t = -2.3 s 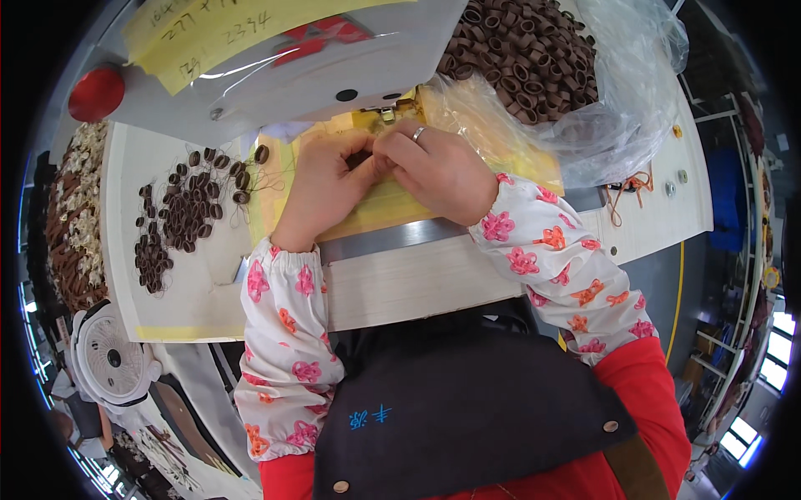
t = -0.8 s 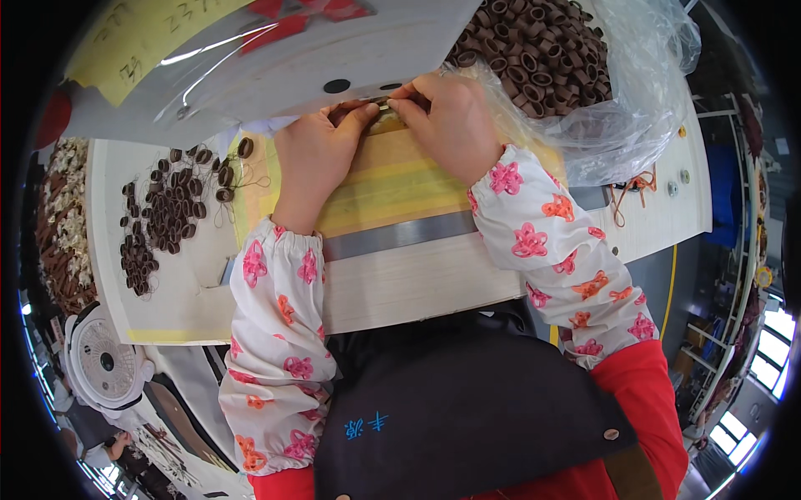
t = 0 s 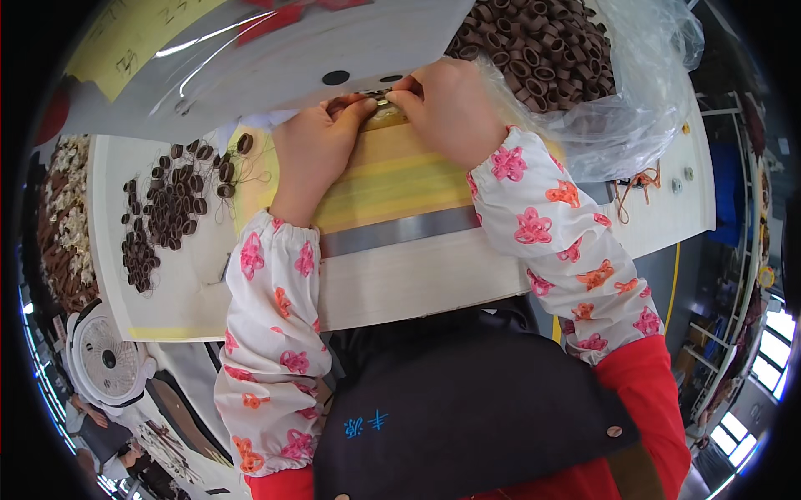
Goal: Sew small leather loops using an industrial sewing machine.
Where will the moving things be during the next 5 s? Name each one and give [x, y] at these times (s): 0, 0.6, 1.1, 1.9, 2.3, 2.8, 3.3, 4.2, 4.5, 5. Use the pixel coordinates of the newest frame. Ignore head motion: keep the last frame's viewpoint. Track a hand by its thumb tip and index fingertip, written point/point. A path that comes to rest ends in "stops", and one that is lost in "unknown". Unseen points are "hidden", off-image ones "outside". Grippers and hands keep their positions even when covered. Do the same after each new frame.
small brown leather loop: [380, 99] [383, 96] [244, 177] stops
small brown leather loop: hidden hidden [403, 147] [378, 118] [382, 103] [383, 104] [386, 103] [382, 98] [381, 97] [257, 189]
left hand: [369, 106]/[352, 107] [362, 101]/[350, 104] [386, 165]/[390, 153] [374, 129]/[374, 114] [374, 108]/[351, 133] [383, 102]/[351, 131] [374, 104]/[362, 109] [371, 99]/[358, 106] [374, 112]/[358, 123] [290, 143]/[284, 142]
right hand: [394, 95]/[404, 87] [396, 93]/[406, 84] [388, 126]/[397, 117] [382, 122]/[393, 117] [400, 101]/[405, 97] [401, 97]/[407, 94] [401, 98]/[410, 93] [399, 96]/[407, 91] [403, 99]/[412, 91] [524, 6]/[529, 1]

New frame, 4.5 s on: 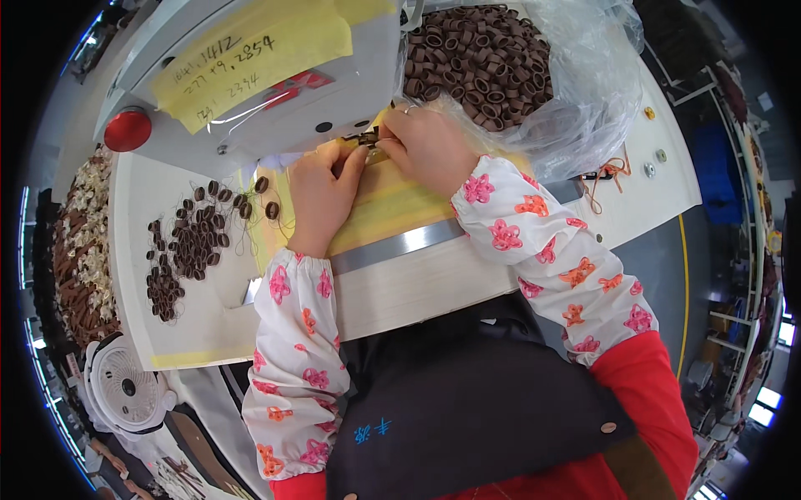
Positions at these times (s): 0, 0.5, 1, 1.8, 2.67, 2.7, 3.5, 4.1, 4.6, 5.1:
small brown leather loop: [369, 140] [272, 222] stops
small brown leather loop: hidden hidden hidden [394, 141] [375, 159] [373, 157] [372, 143] stops
left hand: [364, 153]/[353, 164] [298, 184]/[293, 184] [355, 158]/[346, 148] [360, 151]/[358, 156] [369, 166]/[363, 162] [369, 166]/[362, 161] [365, 143]/[355, 147] [362, 146]/[354, 148] [359, 146]/[354, 147] [365, 146]/[352, 149]
right hand: [387, 139]/[394, 132] [473, 42]/[476, 36] [444, 52]/[443, 36] [398, 153]/[395, 132] [382, 165]/[380, 149] [382, 164]/[381, 148] [386, 137]/[391, 135] stops

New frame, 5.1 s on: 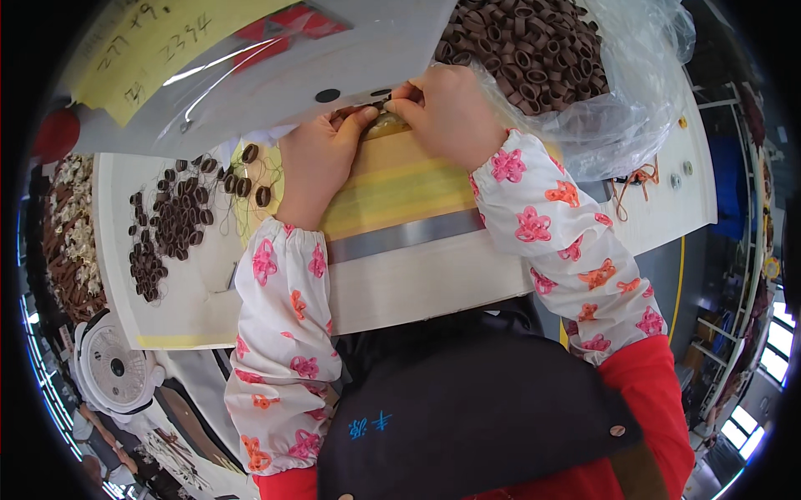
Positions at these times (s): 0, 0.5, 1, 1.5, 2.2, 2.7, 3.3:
small brown leather loop: [380, 107] [385, 111] [263, 198] stops
small brown leather loop: hidden hidden hidden [384, 130] [380, 114] [382, 112] [376, 112]
left hand: [372, 112]/[356, 114] [372, 135]/[372, 128] [394, 129]/[393, 121] [378, 141]/[380, 124] [374, 110]/[352, 139] [375, 109]/[349, 134] [372, 108]/[345, 134]
right hand: [396, 104]/[403, 100] [388, 118]/[401, 108] [406, 188]/[401, 180] [389, 129]/[397, 124] [396, 107]/[405, 103] stops

